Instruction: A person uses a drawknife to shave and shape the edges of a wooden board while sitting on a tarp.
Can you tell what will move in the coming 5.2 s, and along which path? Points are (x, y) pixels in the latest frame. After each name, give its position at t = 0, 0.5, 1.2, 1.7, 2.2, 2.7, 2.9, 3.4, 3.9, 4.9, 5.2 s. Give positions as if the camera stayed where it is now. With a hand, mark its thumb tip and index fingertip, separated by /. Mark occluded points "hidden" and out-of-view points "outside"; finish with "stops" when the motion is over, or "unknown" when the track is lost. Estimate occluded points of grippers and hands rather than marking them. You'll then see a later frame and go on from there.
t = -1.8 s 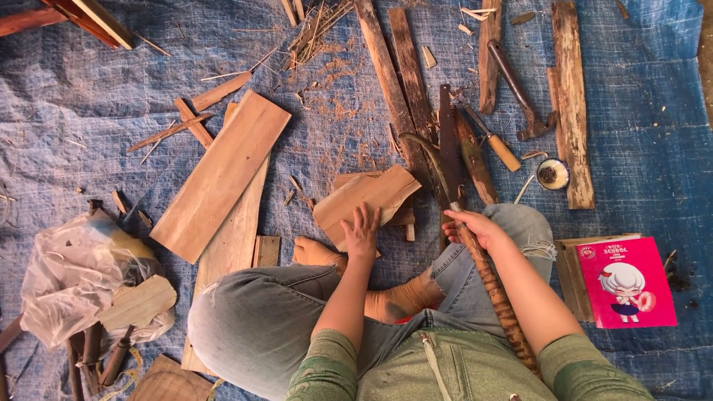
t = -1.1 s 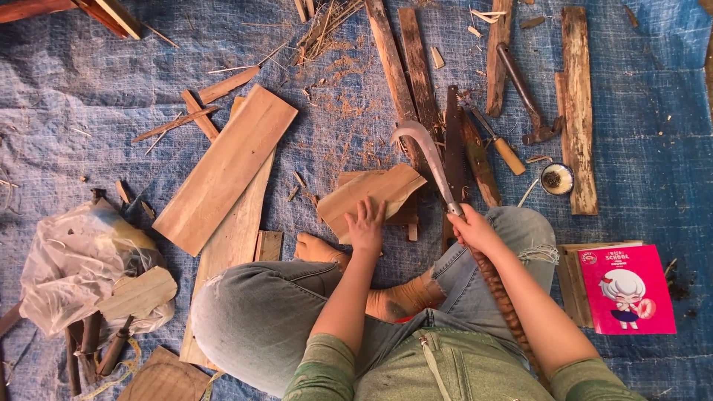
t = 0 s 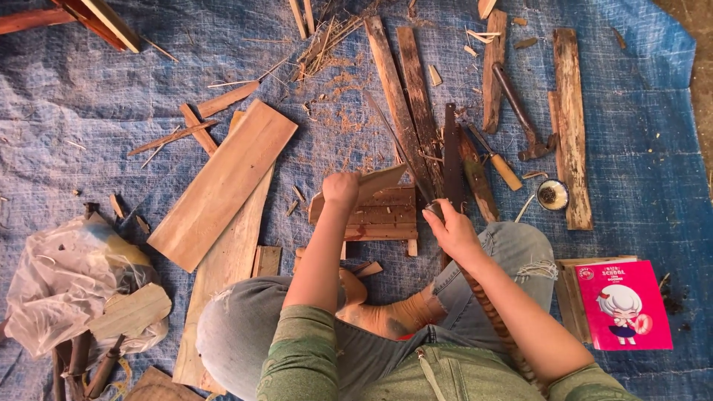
small shaped wooden board: (361, 187) (363, 183) (350, 192) (346, 193) (343, 190) stops
long-handled hooked knife: (443, 223) (442, 224) (434, 227) (427, 228) (455, 199) (430, 218) (455, 199) (426, 217) (419, 231) (437, 208) (423, 233)
left hand: (350, 178)/(356, 185) (344, 187)/(330, 175) (338, 187)/(342, 181) (337, 185)/(340, 182) (332, 189)/(336, 180) (331, 189)/(336, 180) (330, 191)/(335, 182) (327, 189)/(334, 181) (329, 190)/(334, 182) (332, 187)/(335, 181) (334, 185)/(334, 181)
right hand: (427, 210)/(431, 206) (426, 215)/(431, 228) (422, 219)/(422, 231) (414, 219)/(417, 231) (448, 186)/(442, 198) (423, 209)/(420, 223) (445, 191)/(440, 202) (418, 207)/(416, 220) (408, 213)/(404, 229) (434, 197)/(427, 209) (407, 222)/(412, 236)

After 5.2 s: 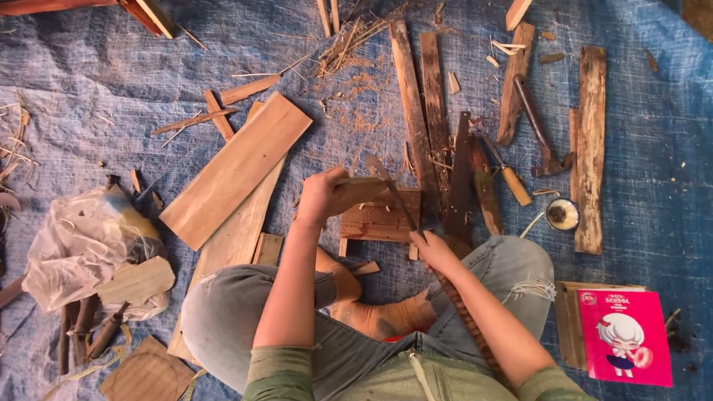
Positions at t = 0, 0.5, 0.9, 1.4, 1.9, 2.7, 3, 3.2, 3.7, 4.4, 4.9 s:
small shaped wooden board: (351, 193) (349, 195) (349, 195) (350, 193) (350, 191) (349, 191) (346, 190) (347, 190) (352, 186) (361, 187) (377, 178)
long-handled hooked knife: (427, 246) (430, 239) (423, 250) (431, 246) (425, 248) (434, 239) (429, 256) (433, 254) (430, 259) (444, 249) (479, 249)
left hand: (346, 187)/(347, 183) (339, 194)/(342, 184) (340, 193)/(340, 183) (339, 191)/(343, 182) (339, 190)/(338, 177) (341, 187)/(341, 177) (340, 185)/(339, 174) (338, 188)/(338, 174) (345, 184)/(341, 171) (359, 185)/(356, 174) (377, 198)/(381, 194)
right hand: (412, 234)/(416, 248) (424, 224)/(420, 237) (405, 239)/(414, 251) (415, 250)/(415, 246) (411, 247)/(421, 247) (415, 241)/(421, 231) (417, 260)/(419, 257) (422, 260)/(421, 255) (419, 262)/(425, 253) (432, 252)/(437, 245) (466, 253)/(461, 244)

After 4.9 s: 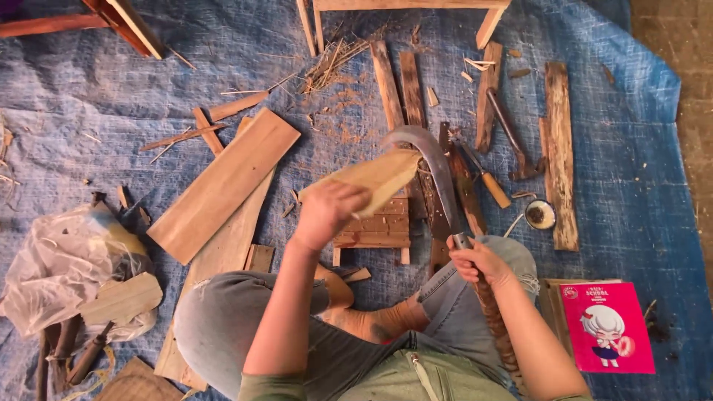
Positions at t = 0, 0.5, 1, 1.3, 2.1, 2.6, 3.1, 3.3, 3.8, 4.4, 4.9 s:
small shaped wooden board: (363, 184) (384, 200) (360, 209) (345, 212) (352, 211) (353, 226) (348, 211) (349, 212) (343, 209) stops
long-handled hooked knife: (465, 248) (468, 255) (435, 250) (422, 255) (423, 256) (425, 262) (449, 226) (415, 257) (443, 228) (425, 241) (417, 251)
left hand: (365, 203)/(368, 199) (388, 228)/(392, 223) (358, 208)/(356, 201) (330, 204)/(332, 200) (351, 219)/(351, 212) (350, 242)/(367, 237) (331, 224)/(336, 214) (333, 224)/(339, 214) (325, 219)/(329, 207) stops
right hand: (453, 253)/(448, 245) (450, 255)/(457, 247) (425, 255)/(424, 250) (409, 257)/(411, 254) (411, 262)/(412, 257) (414, 269)/(414, 263) (433, 227)/(436, 223) (405, 263)/(405, 259) (429, 225)/(433, 222) (413, 244)/(416, 241) (403, 254)/(405, 251)

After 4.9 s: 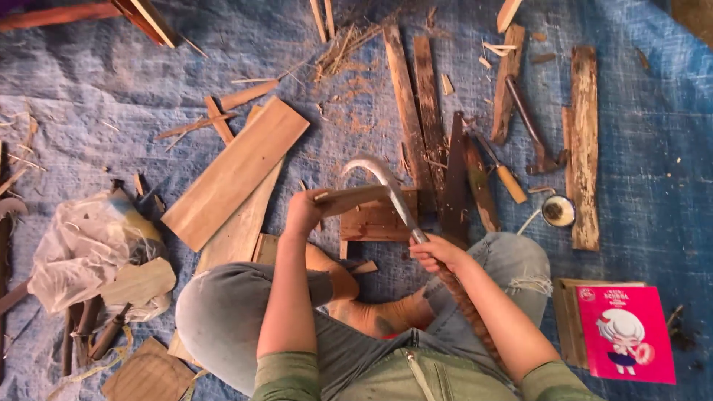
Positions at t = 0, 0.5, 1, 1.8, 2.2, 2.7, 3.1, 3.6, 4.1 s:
small shaped wooden board: (349, 200) (349, 200) (347, 199) (351, 199) (350, 202) (372, 233) (380, 246) (381, 249) (388, 248)
long-handled hooked knife: (426, 245) (419, 246) (437, 227) (438, 232) (422, 250) (448, 252) (459, 255) stops
left hand: (334, 207)/(337, 194) (332, 204)/(332, 192) (329, 205)/(332, 194) (336, 209)/(337, 197) (333, 207)/(336, 195) (393, 266)/(401, 263) (394, 294)/(413, 275) (393, 294)/(414, 273) (404, 286)/(413, 261)
right hand: (411, 247)/(413, 244) (410, 246)/(414, 245) (422, 230)/(426, 226) (424, 236)/(426, 232) (415, 255)/(420, 250) (436, 257)/(434, 250) (446, 257)/(445, 250) (443, 258)/(442, 251) (443, 251)/(454, 241)

